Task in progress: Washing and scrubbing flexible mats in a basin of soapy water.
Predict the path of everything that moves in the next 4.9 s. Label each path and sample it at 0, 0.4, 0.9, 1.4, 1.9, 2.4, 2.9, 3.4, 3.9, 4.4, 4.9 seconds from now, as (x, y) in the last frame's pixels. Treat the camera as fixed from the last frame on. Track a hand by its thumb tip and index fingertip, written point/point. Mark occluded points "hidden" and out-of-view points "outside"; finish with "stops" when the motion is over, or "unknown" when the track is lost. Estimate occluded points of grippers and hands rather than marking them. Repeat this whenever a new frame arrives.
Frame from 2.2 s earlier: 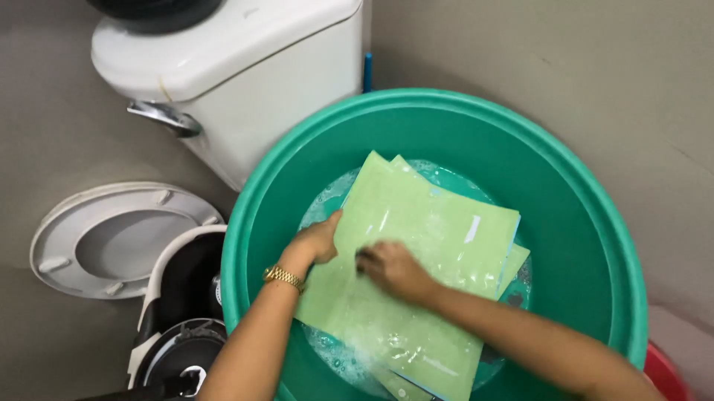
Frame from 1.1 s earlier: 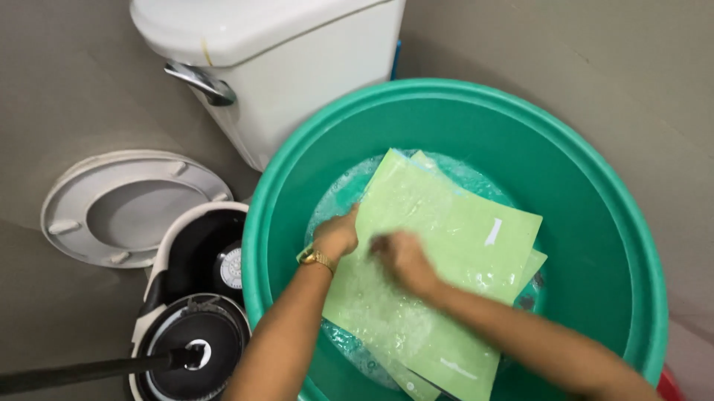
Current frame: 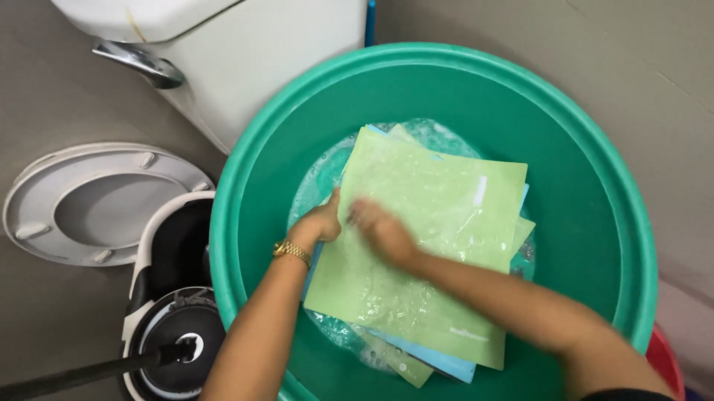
light green flexible mat: (416, 247) (415, 247) (415, 250) (414, 253) (423, 250) (425, 252) (377, 242) (389, 270) (399, 244) (428, 251) (435, 253)
small black scrubbing pad: (356, 216) (331, 286) (326, 282) (392, 172) (345, 192) (455, 166) (427, 165) (371, 205) (394, 178) (368, 209) (359, 231)
left hand: (331, 231)/(335, 192) (331, 232)/(332, 197) (331, 235)/(330, 197) (325, 246)/(332, 198) (336, 245)/(334, 201) (341, 258)/(335, 203) (306, 215)/(299, 212) (323, 203)/(310, 183) (312, 223)/(301, 219) (350, 255)/(322, 231) (352, 252)/(327, 232)
right hand: (362, 215)/(347, 214) (323, 297)/(325, 300) (324, 295)/(317, 284) (393, 185)/(396, 182) (348, 203)/(343, 188) (443, 182)/(446, 166) (425, 182)/(417, 164) (372, 218)/(358, 209) (393, 186)/(391, 165) (370, 209)/(361, 205) (365, 241)/(354, 233)

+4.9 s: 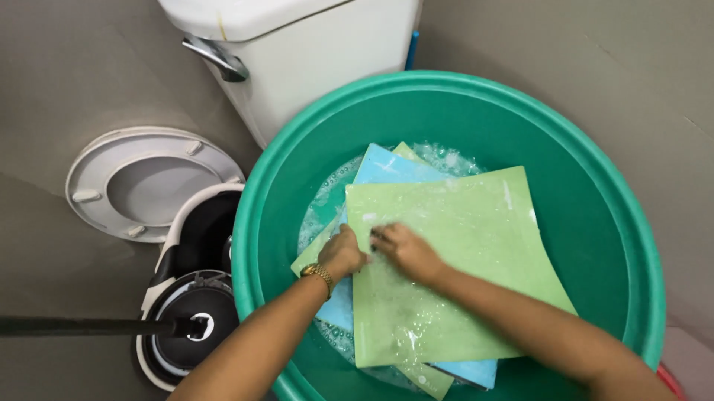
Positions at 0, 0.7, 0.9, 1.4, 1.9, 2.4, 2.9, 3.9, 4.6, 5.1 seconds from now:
light green flexible mat: (448, 267) (453, 267) (457, 268) (457, 266) (454, 263) (453, 270) (449, 268) (369, 261) (420, 283) (428, 280)
small black scrubbing pad: (377, 238) (379, 238) (377, 209) (370, 200) (382, 234) (435, 207) (448, 206) (432, 198) (408, 181) (399, 179)
left hand: (369, 256)/(347, 235) (371, 255)/(349, 235) (368, 253)/(349, 234) (365, 249)/(350, 233) (365, 249)/(347, 230) (368, 254)/(353, 233) (362, 253)/(348, 233) (310, 252)/(303, 227) (351, 312)/(360, 301) (346, 304)/(355, 281)
right hand: (381, 249)/(372, 240) (383, 244)/(376, 237) (376, 218)/(371, 209) (369, 207)/(362, 200) (384, 241)/(378, 233) (434, 214)/(429, 213) (451, 214)/(446, 211) (431, 201)/(431, 184) (401, 189)/(401, 174) (396, 181)/(395, 175)

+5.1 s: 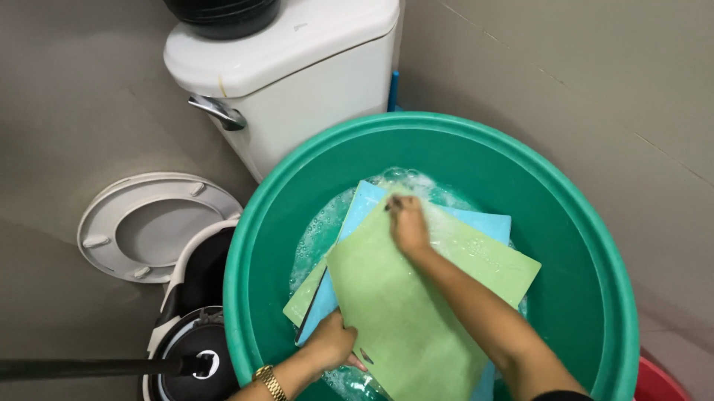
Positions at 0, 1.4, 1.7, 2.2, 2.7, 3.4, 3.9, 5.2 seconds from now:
light green flexible mat: (427, 301) (423, 290) (412, 288) (425, 285) (438, 283) (446, 273) (425, 275) (419, 260)
small black scrubbing pad: (393, 205) (383, 243) (366, 261) (357, 235) (329, 261) (361, 230) (422, 216) (362, 292)
left hand: (349, 329)/(357, 306) (343, 314)/(332, 293) (306, 273)/(291, 254) (316, 282)/(305, 256) (343, 273)/(332, 247) (345, 263)/(344, 239) (325, 250)/(321, 224) (386, 391)/(396, 337)
right hand: (390, 208)/(389, 202) (385, 254)/(378, 235) (368, 267)/(353, 257) (362, 249)/(348, 233) (333, 272)/(322, 250) (365, 239)/(359, 219) (401, 240)/(412, 214) (370, 307)/(356, 298)

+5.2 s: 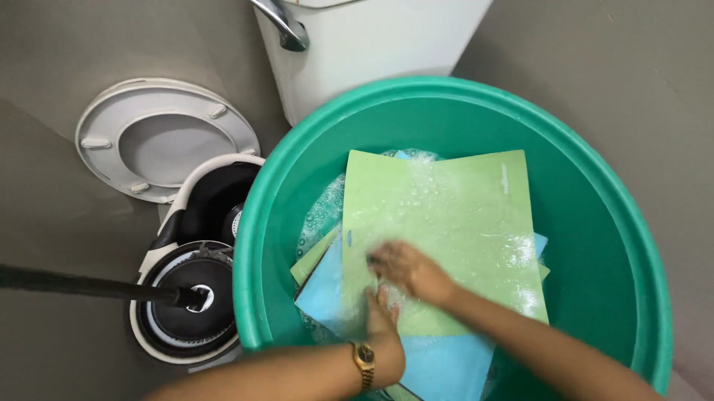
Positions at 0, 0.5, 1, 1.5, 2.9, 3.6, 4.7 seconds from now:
light green flexible mat: (441, 243) (444, 245) (442, 244) (436, 243) (414, 256) (416, 249) (419, 252)
small black scrubbing pad: (376, 262) (371, 230) (414, 239) (443, 267) (461, 299) (460, 338) (367, 267)
left hand: (379, 363)/(398, 313) (392, 382)/(402, 327) (388, 363)/(402, 318) (387, 375)/(396, 322) (377, 300)/(408, 255) (377, 265)/(415, 252) (379, 214)/(399, 211)
right hand: (381, 279)/(369, 267) (382, 246)/(372, 246) (436, 264)/(429, 267) (455, 272)/(436, 271) (481, 321)/(454, 298) (476, 335)/(444, 335) (374, 272)/(363, 261)

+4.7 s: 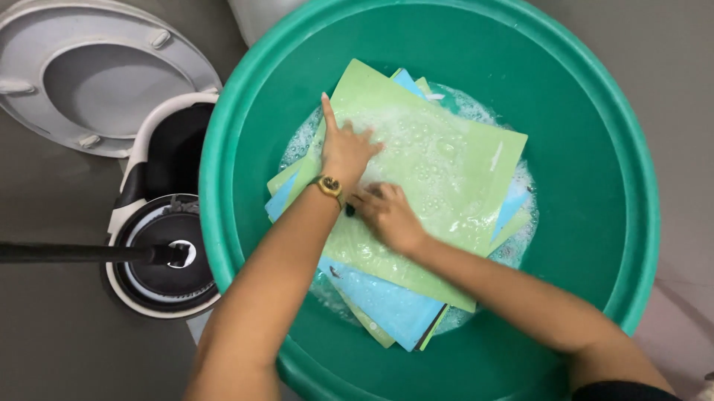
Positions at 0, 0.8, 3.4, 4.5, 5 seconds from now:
light green flexible mat: (407, 187) (413, 188) (400, 211) (401, 192) (400, 195)
small black scrubbing pad: (354, 207) (433, 214) (377, 178) (431, 175) (427, 251)
left hand: (362, 150)/(383, 145) (396, 146)/(383, 132) (403, 278)/(375, 218) (403, 269)/(381, 196) (400, 268)/(379, 196)
right hand: (361, 212)/(349, 202) (435, 235)/(430, 238) (381, 194)/(374, 174) (430, 200)/(422, 181) (434, 260)/(448, 232)

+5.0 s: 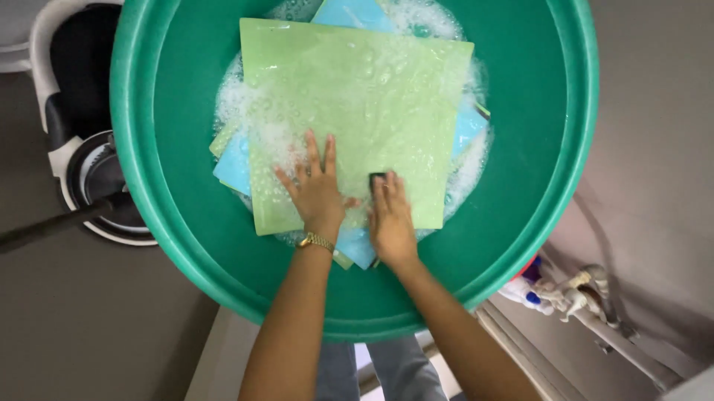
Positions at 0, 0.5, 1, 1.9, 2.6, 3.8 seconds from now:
light green flexible mat: (351, 129) (350, 130) (350, 127) (352, 133) (360, 130) (371, 130)
small black scrubbing pad: (378, 183) (429, 181) (404, 205) (411, 59) (357, 30) (338, 186)
left hand: (352, 201)/(329, 133) (344, 194)/(328, 136) (341, 197)/(326, 141) (342, 208)/(330, 145) (339, 205)/(331, 146) (294, 125)/(263, 108)
right hand: (384, 191)/(400, 163) (389, 193)/(433, 179) (365, 214)/(413, 205) (365, 95)/(398, 59) (327, 70)/(351, 29) (336, 221)/(333, 192)

